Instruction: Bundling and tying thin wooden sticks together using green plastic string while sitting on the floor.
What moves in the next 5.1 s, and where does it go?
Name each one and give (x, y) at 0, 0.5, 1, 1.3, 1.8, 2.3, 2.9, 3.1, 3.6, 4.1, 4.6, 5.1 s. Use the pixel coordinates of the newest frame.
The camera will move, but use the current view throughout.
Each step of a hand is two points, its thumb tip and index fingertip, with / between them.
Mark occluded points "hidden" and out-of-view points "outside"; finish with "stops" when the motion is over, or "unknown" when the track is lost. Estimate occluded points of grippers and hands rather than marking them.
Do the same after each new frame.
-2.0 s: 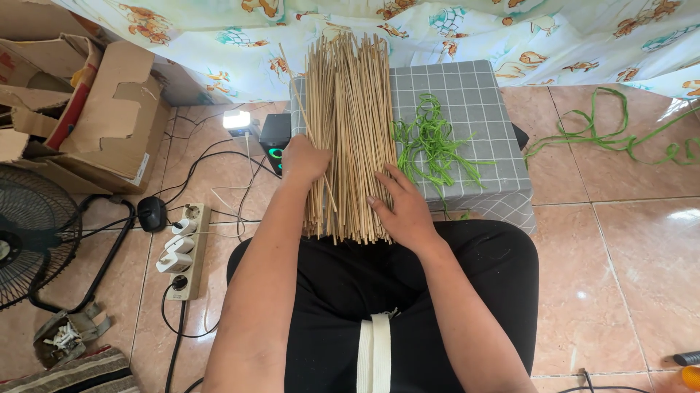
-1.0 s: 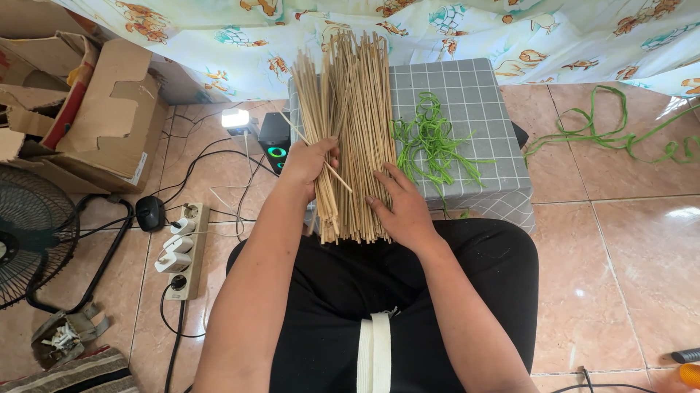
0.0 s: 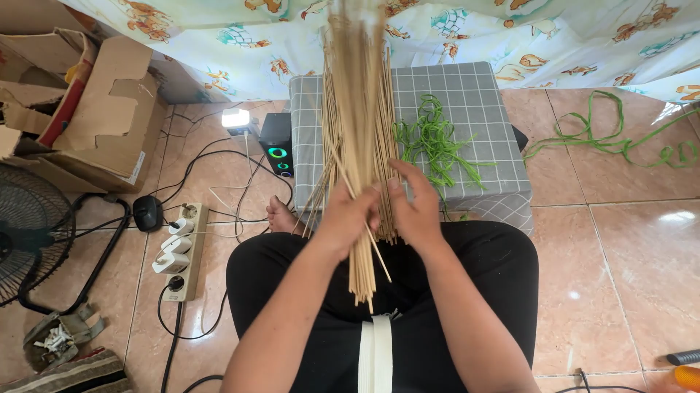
bundle of thin wooden sticks: (358, 147) (490, 132) (577, 108) (665, 105) (625, 106) (623, 111) (626, 108) (629, 107) (635, 136) (602, 147) (502, 108) (454, 107)
few thin wooden sticks: hidden hidden hidden hidden (332, 154) (321, 153) (323, 161) (309, 127) (325, 92) (290, 90) (372, 102) (402, 90)
left hand: (375, 184)/(379, 184) (419, 251)/(410, 228) (426, 233)/(420, 192) (306, 173)/(304, 163) (337, 176)/(327, 177) (317, 160)/(325, 160) (327, 174)/(339, 183) (313, 158)/(327, 170) (321, 145)/(321, 159) (324, 153)/(318, 161) (375, 137)/(409, 157) (409, 135)/(411, 112)
right hand: (394, 176)/(390, 159) (433, 163)/(435, 156) (443, 168)/(459, 148) (580, 102)/(591, 95) (551, 114)/(556, 111) (555, 115)/(560, 111) (558, 113)/(564, 109) (561, 112)/(567, 109) (568, 132)/(571, 118) (499, 169)/(497, 160) (426, 157)/(413, 152) (394, 171)/(386, 159)

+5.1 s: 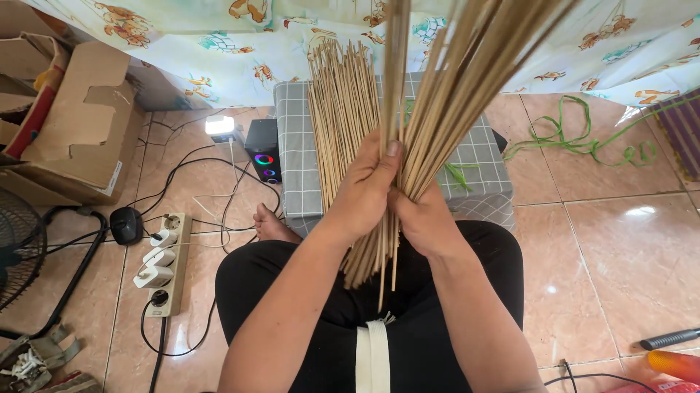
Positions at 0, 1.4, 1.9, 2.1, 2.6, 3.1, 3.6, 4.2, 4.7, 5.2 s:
bundle of thin wooden sticks: (443, 115) (649, 98) (648, 104) (630, 123) (662, 131) (634, 102) (640, 109) (564, 125) (527, 122) (312, 108)
left hand: (401, 142)/(401, 119) (337, 185)/(325, 164) (412, 199)/(397, 165) (484, 238)/(470, 158) (483, 219)/(471, 159) (395, 199)/(391, 185) (393, 195)/(391, 182) (425, 249)/(428, 221) (416, 241)/(409, 211) (353, 177)/(360, 170)
right hand: (386, 177)/(377, 164) (560, 115)/(572, 115) (549, 120)/(563, 117) (514, 145)/(530, 144) (566, 127)/(592, 122) (533, 130)/(544, 132) (544, 135)/(553, 127) (470, 176)/(476, 148) (437, 174)/(443, 141) (445, 162)/(448, 155)

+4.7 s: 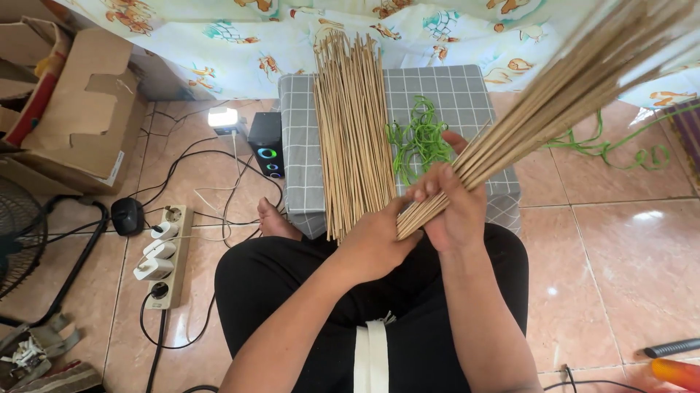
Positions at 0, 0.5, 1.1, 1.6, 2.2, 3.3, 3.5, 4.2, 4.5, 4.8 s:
bundle of thin wooden sticks: (530, 118) (313, 102) (339, 106) (329, 106) (252, 109) (177, 124) (198, 122) (251, 119) (282, 120) (317, 117)
green plastic string: hidden hidden (414, 105) (402, 136) (463, 198) (444, 249) (430, 272) (405, 292) (406, 290) (414, 292)
left hand: (416, 237)/(409, 207) (354, 172)/(361, 165) (367, 174)/(371, 156) (360, 159)/(363, 164) (308, 151)/(315, 145) (289, 162)/(264, 137) (301, 159)/(289, 144) (325, 165)/(326, 152) (350, 179)/(351, 192) (382, 186)/(379, 206)
right hand: (438, 169)/(444, 136) (447, 157)/(449, 150) (419, 103)/(411, 94) (441, 124)/(437, 111) (572, 234)/(575, 218) (621, 343)/(627, 362) (625, 330)/(637, 325) (425, 187)/(422, 182) (351, 254)/(358, 245) (356, 242)/(366, 255)

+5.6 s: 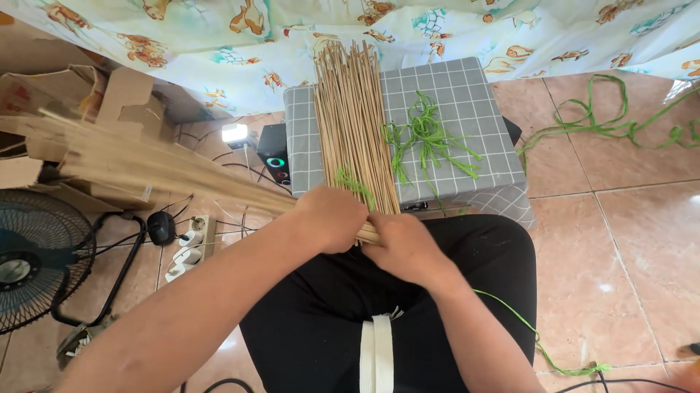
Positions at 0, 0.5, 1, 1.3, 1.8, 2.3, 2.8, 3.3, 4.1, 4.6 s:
bundle of thin wooden sticks: (208, 180) (269, 251) (274, 263) (237, 238) (201, 219) (185, 234) (196, 252) (233, 275) (211, 264) (231, 271)
green plastic string: (481, 293) (430, 276) (452, 279) (452, 268) (406, 221) (379, 240) (379, 245) (408, 259) (393, 249) (388, 242)
left hand: (344, 230)/(335, 231) (348, 235)/(334, 239) (370, 238)/(356, 230) (339, 204)/(331, 205) (359, 227)/(355, 238) (335, 212)/(336, 231) (351, 218)/(349, 231) (382, 273)/(370, 270) (359, 231)/(360, 256) (363, 229)/(364, 243)
right hand: (366, 247)/(372, 229) (403, 192)/(402, 165) (368, 217)/(365, 214) (369, 240)/(363, 232) (404, 175)/(395, 175) (396, 263)/(397, 265) (392, 298)/(392, 298) (396, 294)/(388, 298) (413, 311)/(409, 315) (396, 307)/(408, 317)

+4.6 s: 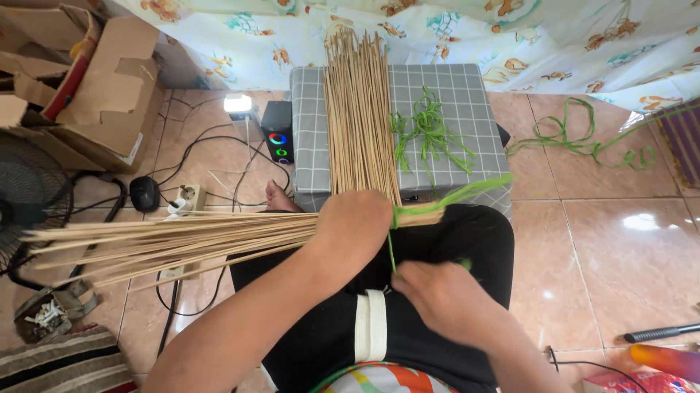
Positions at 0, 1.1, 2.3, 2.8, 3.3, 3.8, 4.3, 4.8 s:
bundle of thin wooden sticks: (241, 235) (298, 265) (352, 266) (352, 257) (354, 257) (354, 254) (355, 264) (351, 260)
green plastic string: (396, 218) (393, 224) (380, 174) (396, 188) (400, 188) (404, 191) (402, 183) (396, 181)
left hand: (372, 205)/(371, 219) (409, 234)/(376, 214) (386, 175)/(394, 188) (374, 188)/(394, 154) (380, 184)/(384, 183) (381, 175)/(392, 188) (392, 188)/(397, 181) (386, 183)/(392, 179)
right hand: (401, 277)/(409, 287) (408, 221)/(398, 221) (403, 184)/(393, 174) (389, 185)/(382, 183) (389, 189)/(390, 185) (389, 193)/(390, 188) (408, 174)/(404, 176) (408, 189)/(439, 143)

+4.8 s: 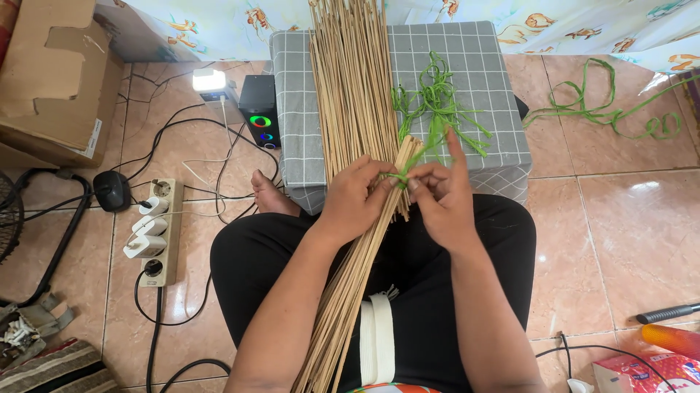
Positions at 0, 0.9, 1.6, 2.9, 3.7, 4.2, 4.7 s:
bundle of thin wooden sticks: (352, 271) (348, 267) (349, 267) (500, 78) (499, 91) stops
large pile of wooden sticks: (354, 98) (354, 98) (354, 98) (354, 98) (358, 110) (368, 108) (364, 106)
green plastic string: (402, 177) (391, 178) (382, 174) (512, 162) (509, 153) stops
left hand: (391, 178)/(397, 173) (378, 164)/(386, 174) (355, 160)/(364, 142) (296, 158)/(294, 149) (345, 144)/(329, 148) (356, 144)/(336, 142) (344, 135)/(322, 127)
right hand: (414, 183)/(452, 130) (394, 188)/(406, 210) (392, 194)/(377, 188) (503, 136)/(518, 123) (392, 176)/(402, 161) stops

